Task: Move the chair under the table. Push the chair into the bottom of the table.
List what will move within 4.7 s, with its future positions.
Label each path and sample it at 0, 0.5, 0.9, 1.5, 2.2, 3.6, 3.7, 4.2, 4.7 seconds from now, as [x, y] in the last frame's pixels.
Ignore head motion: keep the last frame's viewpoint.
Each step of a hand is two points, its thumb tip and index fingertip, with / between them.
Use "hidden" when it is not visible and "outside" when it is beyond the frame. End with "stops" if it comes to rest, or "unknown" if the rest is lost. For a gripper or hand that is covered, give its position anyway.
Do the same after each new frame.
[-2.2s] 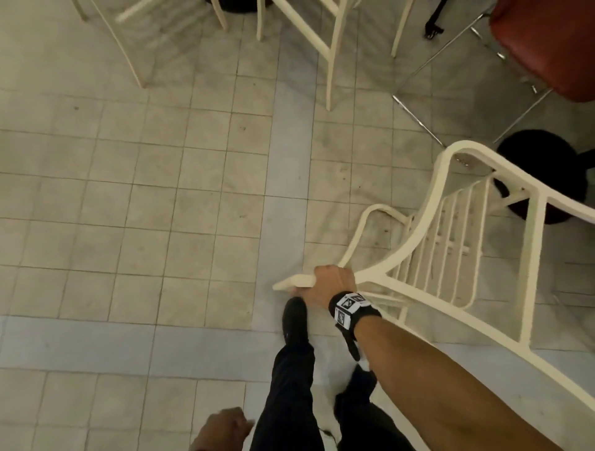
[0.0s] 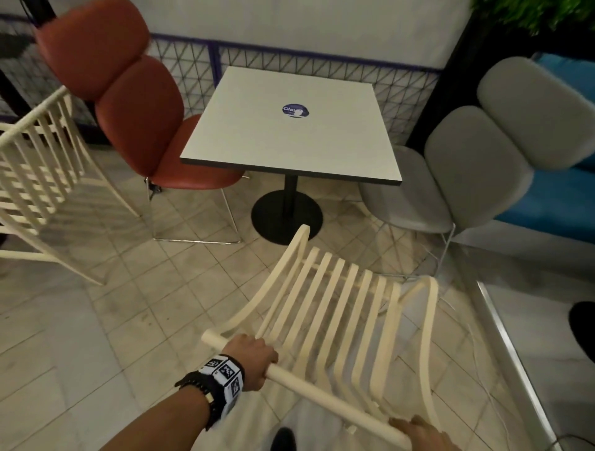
white slatted chair: [325, 339] [306, 320] [297, 318] [292, 282] [278, 207] stops
left hand: [261, 372]/[270, 361] [241, 377]/[249, 362] [214, 396]/[214, 371] [204, 343]/[215, 324] [214, 228]/[221, 225] [236, 232]/[246, 227] [234, 236]/[245, 229] [238, 231]/[248, 225] [232, 230]/[246, 225]
right hand: [380, 427]/[373, 421] [388, 394]/[363, 376] [391, 394]/[407, 392] [389, 350]/[391, 347] [362, 245]/[365, 245] [334, 240]/[322, 238] stops

